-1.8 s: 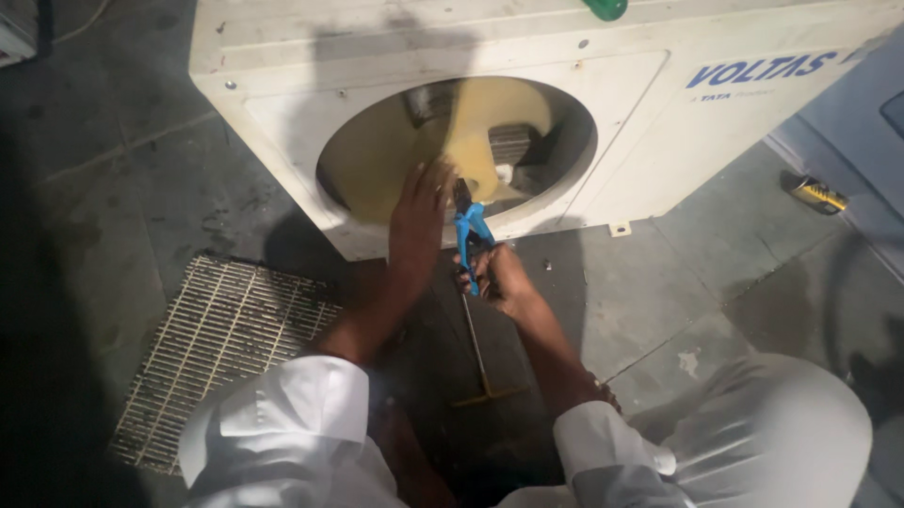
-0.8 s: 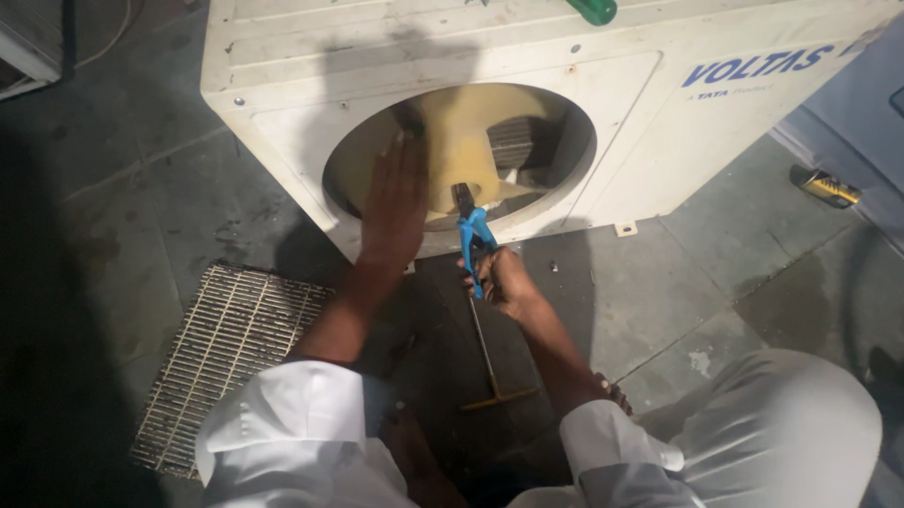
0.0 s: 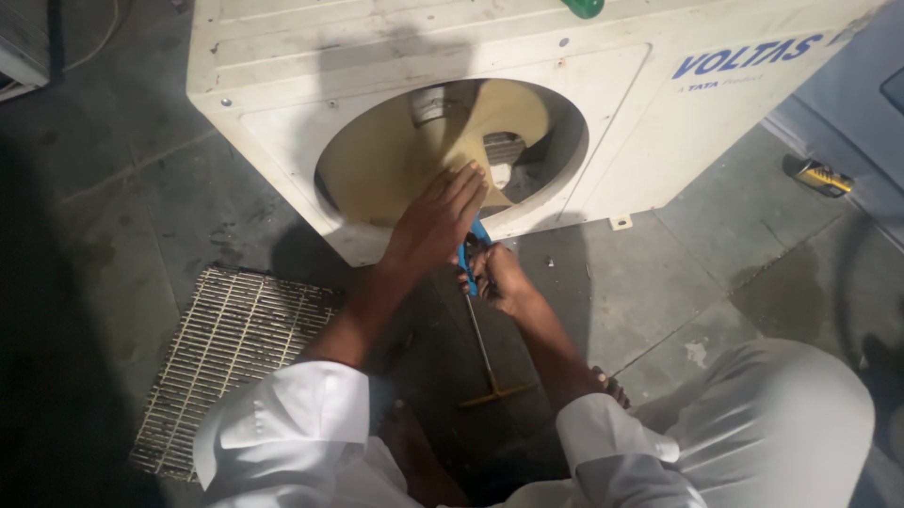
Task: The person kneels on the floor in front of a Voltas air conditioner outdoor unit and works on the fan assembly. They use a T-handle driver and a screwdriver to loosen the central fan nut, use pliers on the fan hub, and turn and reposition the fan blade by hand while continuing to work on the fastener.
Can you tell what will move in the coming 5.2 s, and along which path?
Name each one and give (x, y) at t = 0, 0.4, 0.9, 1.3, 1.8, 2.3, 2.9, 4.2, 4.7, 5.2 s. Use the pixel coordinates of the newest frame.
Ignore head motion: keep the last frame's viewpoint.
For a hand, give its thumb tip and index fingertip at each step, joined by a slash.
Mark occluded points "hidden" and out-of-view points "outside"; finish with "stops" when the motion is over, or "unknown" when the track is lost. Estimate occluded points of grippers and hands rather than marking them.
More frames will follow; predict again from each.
left hand: (461, 232)/(478, 184) (416, 230)/(404, 187) (421, 258)/(424, 246) (427, 262)/(426, 248) (430, 264)/(424, 248) (428, 264)/(423, 249) (429, 264)/(422, 248) (424, 264)/(423, 248) (433, 203)/(411, 187) (405, 183)/(395, 182)

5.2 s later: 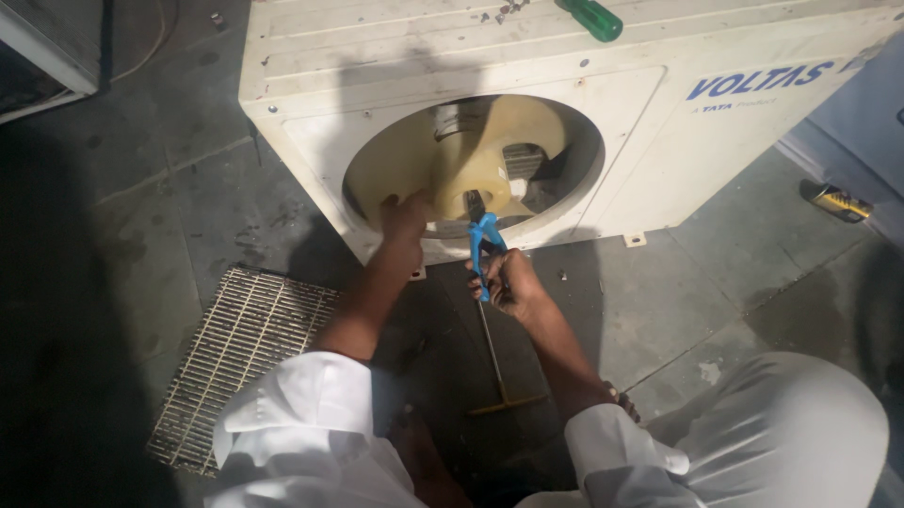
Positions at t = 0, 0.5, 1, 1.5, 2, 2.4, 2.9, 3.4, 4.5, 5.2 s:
blue-handled pliers: (483, 234) (481, 238) (485, 253) (519, 289) (536, 309) (534, 305) (539, 311) (541, 313) (554, 313) (554, 313)
left hand: (425, 193)/(415, 192) (452, 213)/(449, 215) (457, 198)/(458, 201) (455, 199)/(459, 196) (454, 200)/(460, 205) (476, 191)/(475, 190) (481, 180)/(474, 181) (473, 180)/(476, 189) (470, 180)/(470, 185) (467, 180)/(478, 179)
right hand: (490, 271)/(475, 264) (487, 277)/(476, 258) (508, 296)/(487, 272) (538, 310)/(518, 290) (521, 303)/(533, 294) (507, 302)/(515, 300) (501, 315)/(495, 306) (503, 311)/(496, 301) (528, 212)/(525, 196) (506, 218)/(486, 195)

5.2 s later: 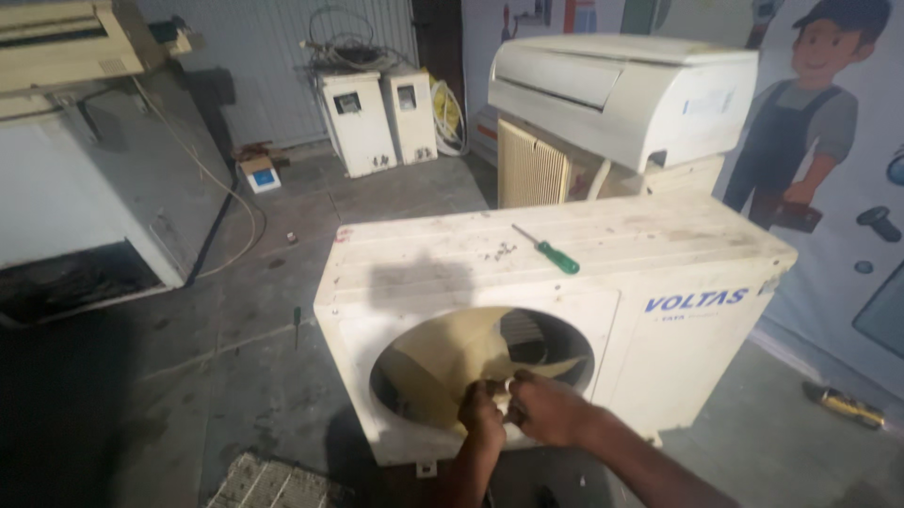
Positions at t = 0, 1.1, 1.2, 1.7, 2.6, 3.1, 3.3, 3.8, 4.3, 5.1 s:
yellowish plastic fan blade: (473, 367) (477, 360) (480, 359) (481, 362) (482, 362) (480, 361) (482, 359) (482, 358) (475, 412) (475, 412)
blue-handled pliers: (548, 500) (548, 500) (548, 500) (548, 500) (548, 500) (548, 500) (548, 500) (548, 500) (548, 500) outside
left hand: (479, 377)/(489, 376) (478, 373)/(486, 376) (477, 372)/(486, 376) (481, 372)/(487, 382) (482, 374)/(490, 384) (483, 373)/(489, 387) (479, 373)/(489, 389) (480, 374)/(492, 389) (476, 423)/(479, 425) outside
right hand: (513, 415)/(495, 392) (528, 420)/(521, 403) (524, 419)/(518, 399) (525, 423)/(525, 410) (528, 428)/(516, 415) (530, 434)/(520, 417) (530, 435)/(526, 417) (532, 435)/(532, 420) (541, 458)/(531, 431) outside

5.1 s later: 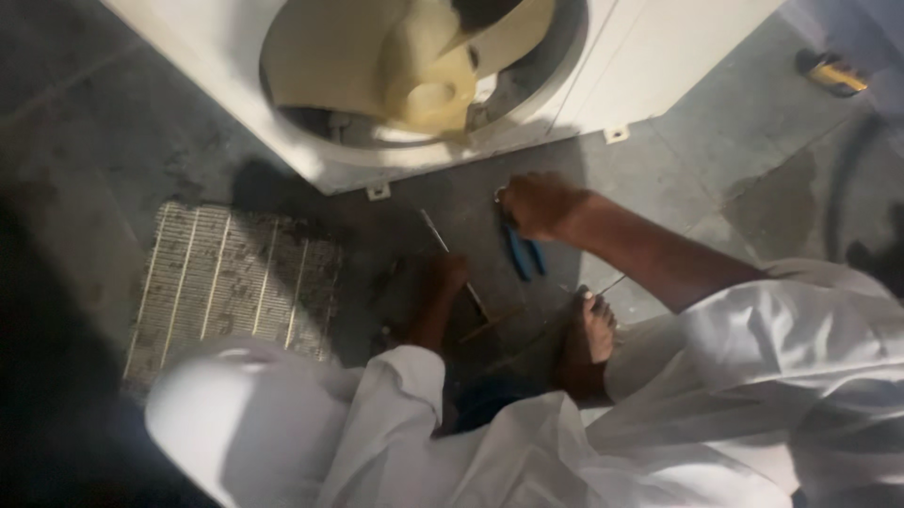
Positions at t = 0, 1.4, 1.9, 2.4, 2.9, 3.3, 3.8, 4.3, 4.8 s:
yellowish plastic fan blade: (424, 73) (424, 73) (424, 73) (424, 73) (424, 73) (424, 73) (431, 131) (442, 126) (431, 128)
blue-handled pliers: (520, 247) (618, 289) (602, 293) stops
yellow T-handle socket driver: (458, 274) (432, 330) (436, 323) stops
left hand: (468, 258)/(457, 263) (372, 292)/(364, 293) (371, 169)/(362, 138) (381, 189)/(348, 141) (379, 214)/(354, 183) (384, 233)/(363, 205) (425, 215)/(419, 209) (424, 127)/(447, 97) outside
right hand: (525, 224)/(518, 217) (557, 281)/(569, 270) unknown

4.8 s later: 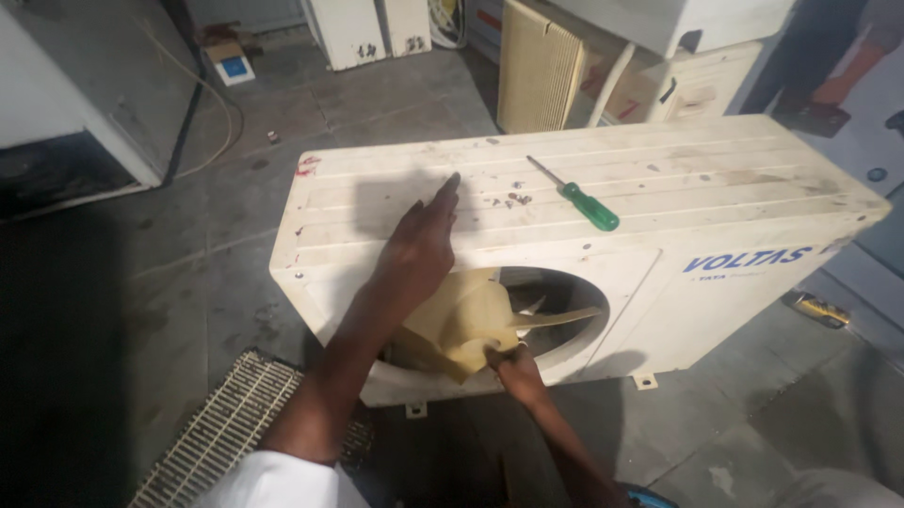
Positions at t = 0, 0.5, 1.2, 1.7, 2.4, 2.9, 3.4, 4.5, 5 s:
left hand: (448, 225)/(457, 188) (476, 294)/(476, 281) (471, 341)/(482, 298) (475, 343)/(479, 306) (465, 345)/(458, 312) (467, 350)/(457, 310) (469, 352)/(457, 309) (465, 354)/(456, 317) (480, 477)/(477, 464)
right hand: (485, 348)/(489, 360) (491, 349)/(495, 362) (495, 346)/(505, 344) (495, 349)/(505, 346) (489, 347)/(509, 337) (491, 350)/(509, 337) (493, 348)/(511, 328) (495, 354)/(516, 329) (569, 457)/(571, 442)

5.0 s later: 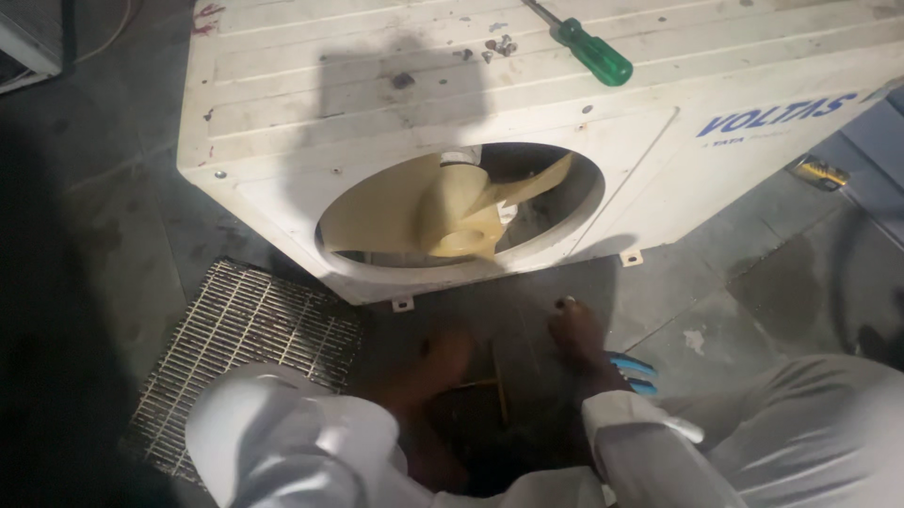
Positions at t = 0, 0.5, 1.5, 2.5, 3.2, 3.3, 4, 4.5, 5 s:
blue-handled pliers: (629, 371) (635, 371) (552, 326) (546, 398) (524, 318) (515, 343) (508, 380) (520, 347) (541, 363)
yellow T-handle socket driver: (459, 384) (437, 366) (379, 282) (371, 279) (367, 274) (367, 269) (368, 273) (371, 287) (402, 333)
left hand: (468, 353)/(465, 341) (461, 358)/(458, 351) (403, 290)/(415, 283) (401, 280)/(406, 275) (398, 268)/(405, 266) (399, 268)/(406, 265) (401, 279)/(408, 274) (405, 291)/(411, 288) (417, 337)/(417, 336)
right hand: (551, 330)/(554, 316) (561, 346)/(571, 344) (535, 306)/(543, 308) (573, 397)/(569, 381) (554, 326)/(548, 306) (550, 330)/(532, 308) (532, 376)/(529, 356) (554, 340)/(545, 318) (565, 365)/(554, 343)

